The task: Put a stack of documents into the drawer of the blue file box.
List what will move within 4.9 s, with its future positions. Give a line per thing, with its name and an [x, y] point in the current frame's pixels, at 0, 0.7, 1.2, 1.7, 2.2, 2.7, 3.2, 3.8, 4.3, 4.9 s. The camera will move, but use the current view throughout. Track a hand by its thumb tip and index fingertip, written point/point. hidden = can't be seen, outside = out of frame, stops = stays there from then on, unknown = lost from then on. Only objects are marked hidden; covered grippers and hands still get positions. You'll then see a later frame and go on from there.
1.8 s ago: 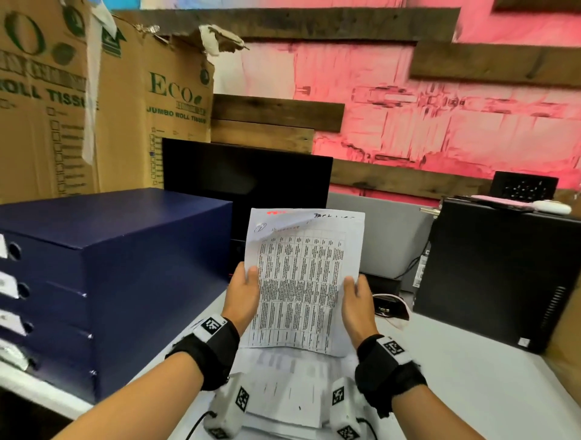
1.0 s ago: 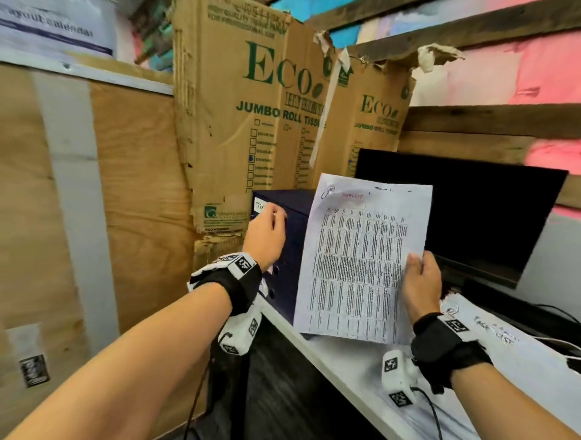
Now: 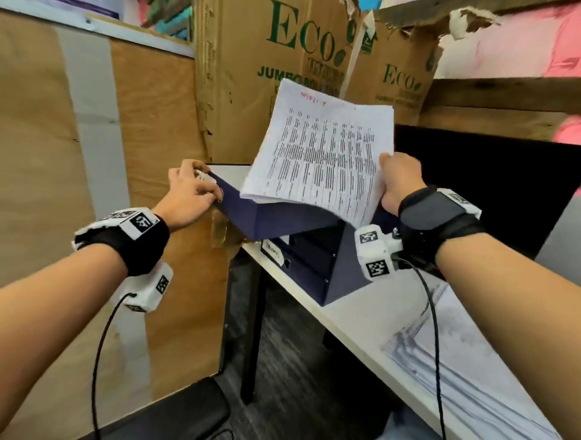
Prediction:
stack of printed papers with red Task List heading: [322, 152] [220, 166] [248, 169] [249, 165] [304, 172] stops
stack of printed papers with black Task List heading: [481, 358] [481, 358] [481, 358] [481, 358] [481, 358] [481, 358] [481, 358] [481, 358] [481, 358] [538, 282]
blue drawer labeled Task List: [250, 207] [245, 208] [245, 208] [245, 208] [258, 203] [307, 191] [307, 203] stops
left hand: [209, 196]/[222, 204] [185, 136]/[184, 138] [190, 146]/[182, 130] [192, 138]/[184, 135] [214, 162]/[198, 160] [291, 177]/[287, 178] [436, 170]/[448, 151] [459, 270]/[460, 266] [461, 285]/[454, 270] [456, 283]/[463, 279]
right hand: [385, 160]/[379, 165] [297, 186]/[288, 189] [307, 187]/[300, 192] [307, 185]/[305, 185] [337, 160]/[335, 177] [409, 178]/[408, 191] [529, 222]/[526, 240] [543, 274]/[541, 279] [492, 306]/[506, 296] [521, 322]/[509, 316]

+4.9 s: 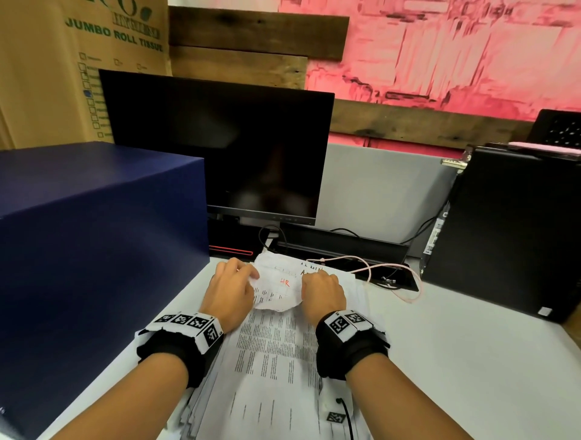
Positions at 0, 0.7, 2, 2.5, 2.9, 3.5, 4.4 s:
stack of printed papers with black Task List heading: [272, 354] [276, 336] outside outside hidden hidden outside
left hand: [251, 278]/[258, 269] [260, 282]/[257, 284] outside outside outside unknown
right hand: [314, 296]/[305, 290] [312, 256]/[314, 258] [70, 166]/[84, 158] [84, 187]/[95, 176] outside unknown

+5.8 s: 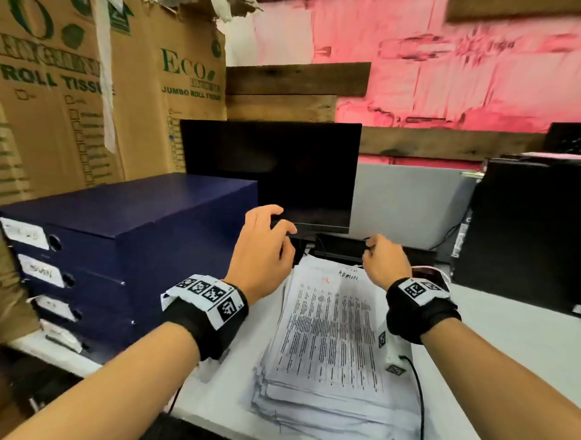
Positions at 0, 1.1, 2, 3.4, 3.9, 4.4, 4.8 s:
stack of printed papers marked HR: [329, 331] [312, 339] [311, 339] [311, 346] [310, 347] [310, 346] [313, 341]
left hand: [285, 242]/[291, 235] [295, 268]/[302, 267] [297, 272]/[300, 267] [307, 278]/[309, 286] [305, 287]/[302, 271] [303, 279]/[304, 278] [319, 268]/[314, 286]
right hand: [368, 252]/[369, 247] [340, 279]/[332, 280] [311, 272]/[307, 270] [323, 282]/[320, 276] [324, 297]/[321, 298] [321, 289]/[318, 290] [324, 283]/[321, 280]

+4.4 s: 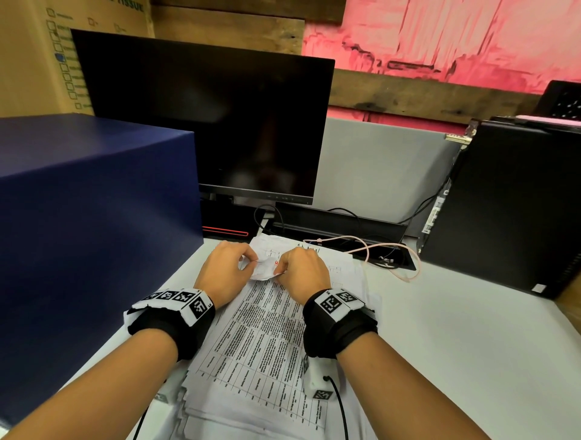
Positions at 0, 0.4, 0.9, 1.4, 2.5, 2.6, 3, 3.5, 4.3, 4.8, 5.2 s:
stack of printed papers marked HR: [263, 337] [266, 333] [269, 329] [278, 268] [291, 245] [288, 244] [170, 180] [74, 281] outside outside hidden
left hand: [255, 262]/[257, 260] [274, 251]/[268, 271] [245, 275]/[239, 281] [219, 206]/[233, 206] [227, 236]/[228, 230] [219, 244]/[217, 233] outside outside outside unknown
right hand: [278, 274]/[274, 275] [281, 266]/[278, 262] [283, 249]/[288, 235] [332, 226]/[355, 222] [347, 228]/[342, 232] [344, 225]/[340, 238] [263, 178]/[270, 209] [167, 252]/[151, 255] [74, 245]/[59, 243] outside outside

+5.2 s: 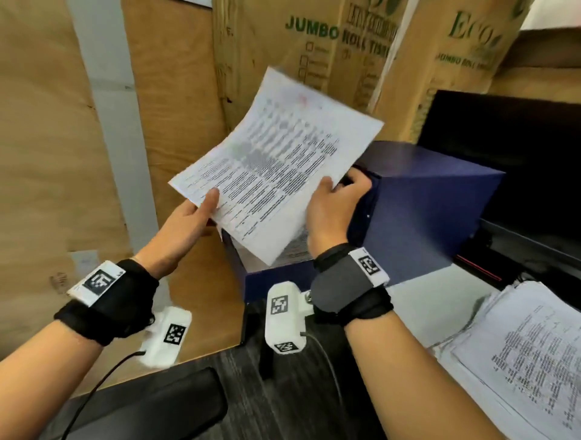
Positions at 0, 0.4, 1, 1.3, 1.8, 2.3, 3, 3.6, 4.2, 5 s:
stack of printed papers marked HR: [272, 165] [238, 223] [275, 220] [287, 225] [293, 230] [302, 227] hidden hidden hidden hidden
stack of printed papers marked Admin: [531, 354] [531, 354] [531, 354] [531, 354] [531, 354] [531, 354] [531, 354] [531, 354] [531, 354] [546, 364]
blue drawer labeled HR: [259, 268] [259, 268] [259, 268] [259, 268] [259, 268] [290, 240] [320, 228] [332, 233] [332, 233] hidden
left hand: [216, 193]/[227, 195] [185, 203]/[196, 200] [225, 204]/[221, 197] [264, 211]/[259, 209] [264, 232]/[255, 230] [242, 217]/[248, 219] [303, 204]/[307, 205] [530, 224]/[571, 214] [521, 270]/[533, 270] [516, 290]/[524, 290]
right hand: [325, 181]/[344, 173] [280, 240]/[277, 241] [321, 234]/[317, 233] [327, 229]/[321, 229] [281, 256]/[279, 256] [301, 259]/[299, 244] [376, 246]/[366, 248] outside/[568, 259] outside outside

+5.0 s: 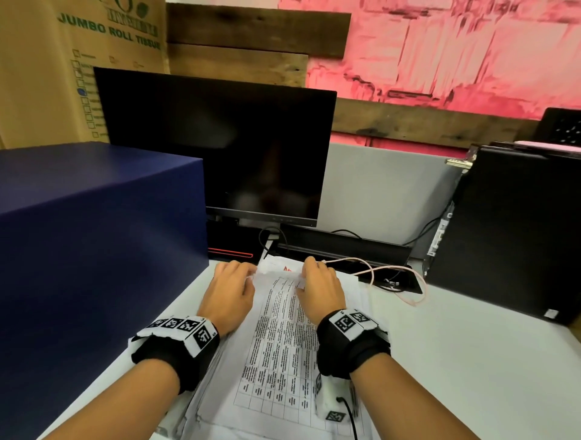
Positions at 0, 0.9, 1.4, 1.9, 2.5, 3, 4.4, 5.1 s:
stack of printed papers marked Admin: [277, 349] [274, 353] [275, 355] [273, 357] [272, 354] [273, 352] [288, 283] [227, 321]
left hand: [249, 273]/[257, 268] [259, 267]/[261, 271] [255, 276]/[259, 285] [260, 288]/[262, 268] [259, 291]/[254, 292] [259, 287]/[258, 298] [223, 231]/[235, 234] [167, 269]/[173, 266]
right hand: [302, 280]/[303, 269] [269, 280]/[283, 286] [290, 297]/[282, 301] [285, 307]/[282, 306] [285, 288]/[280, 288] [307, 289]/[291, 290] [347, 229]/[377, 220] [321, 245]/[314, 239]

